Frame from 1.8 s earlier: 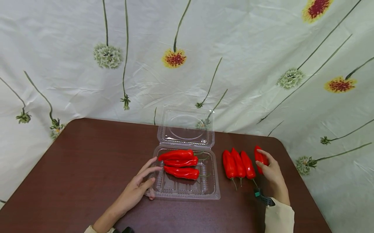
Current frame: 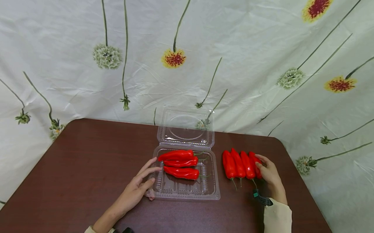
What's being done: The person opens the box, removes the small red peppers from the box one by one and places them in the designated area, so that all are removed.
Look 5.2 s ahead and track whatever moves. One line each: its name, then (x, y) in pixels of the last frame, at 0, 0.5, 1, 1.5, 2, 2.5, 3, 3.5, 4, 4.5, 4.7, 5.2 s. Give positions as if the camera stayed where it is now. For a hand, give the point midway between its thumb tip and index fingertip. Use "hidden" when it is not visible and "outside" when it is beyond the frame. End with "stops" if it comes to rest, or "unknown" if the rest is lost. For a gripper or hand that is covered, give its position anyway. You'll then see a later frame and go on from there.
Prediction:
right hand: (248, 159) (251, 155) (239, 146) (201, 150) (178, 168) (175, 170) (175, 176) (174, 181) (174, 186) (175, 184) (174, 184) (173, 181)

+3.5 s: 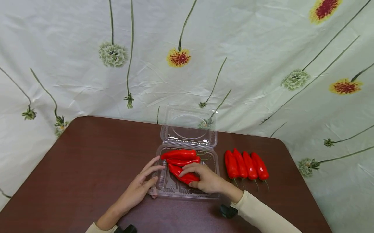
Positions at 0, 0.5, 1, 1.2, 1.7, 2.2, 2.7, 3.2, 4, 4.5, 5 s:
small red pepper: (184, 175) (184, 179) (185, 177) (185, 178) (185, 173) (192, 169) (205, 166) (214, 171) (232, 184) (235, 191) (238, 197)
right hand: (177, 180) (176, 185) (178, 183) (176, 183) (176, 180) (179, 172) (191, 167) (201, 168) (218, 177) (221, 184) (223, 190)

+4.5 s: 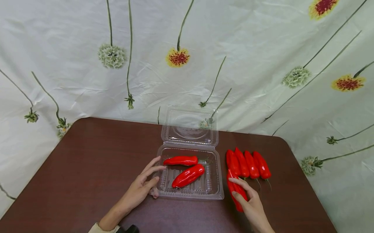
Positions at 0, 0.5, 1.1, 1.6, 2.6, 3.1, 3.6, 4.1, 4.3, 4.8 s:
small red pepper: (237, 191) (241, 197) (241, 202) (240, 202) (236, 205) (234, 206) (231, 208) stops
right hand: (223, 183) (225, 190) (226, 194) (225, 195) (224, 194) (224, 195) (225, 191) (222, 184) (219, 181) (203, 178)

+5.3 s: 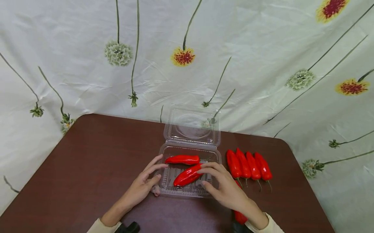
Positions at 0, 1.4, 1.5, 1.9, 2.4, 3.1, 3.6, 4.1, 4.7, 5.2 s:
small red pepper: (189, 175) (189, 176) (189, 176) (187, 178) (186, 178) (186, 178) (186, 178) (187, 176) (189, 172) (193, 168)
right hand: (192, 177) (187, 172) (187, 172) (186, 174) (185, 175) (182, 176) (180, 177) (180, 175) (181, 172) (184, 169)

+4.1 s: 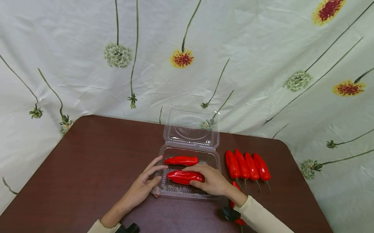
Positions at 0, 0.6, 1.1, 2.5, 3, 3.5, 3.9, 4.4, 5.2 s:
small red pepper: (186, 177) (188, 173) (192, 168) (213, 160) (226, 167) (235, 174) (240, 176) (244, 181) (250, 192)
right hand: (179, 176) (180, 173) (183, 170) (202, 160) (214, 164) (222, 169) (227, 170) (230, 173) (235, 181)

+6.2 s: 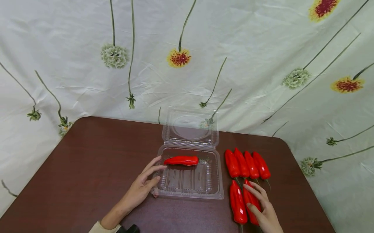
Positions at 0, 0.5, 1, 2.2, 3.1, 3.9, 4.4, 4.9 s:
small red pepper: (252, 202) (252, 203) (252, 204) (251, 206) (251, 214) stops
right hand: (236, 192) (236, 193) (237, 195) (239, 190) (225, 177) (203, 170) (188, 163) (180, 163)

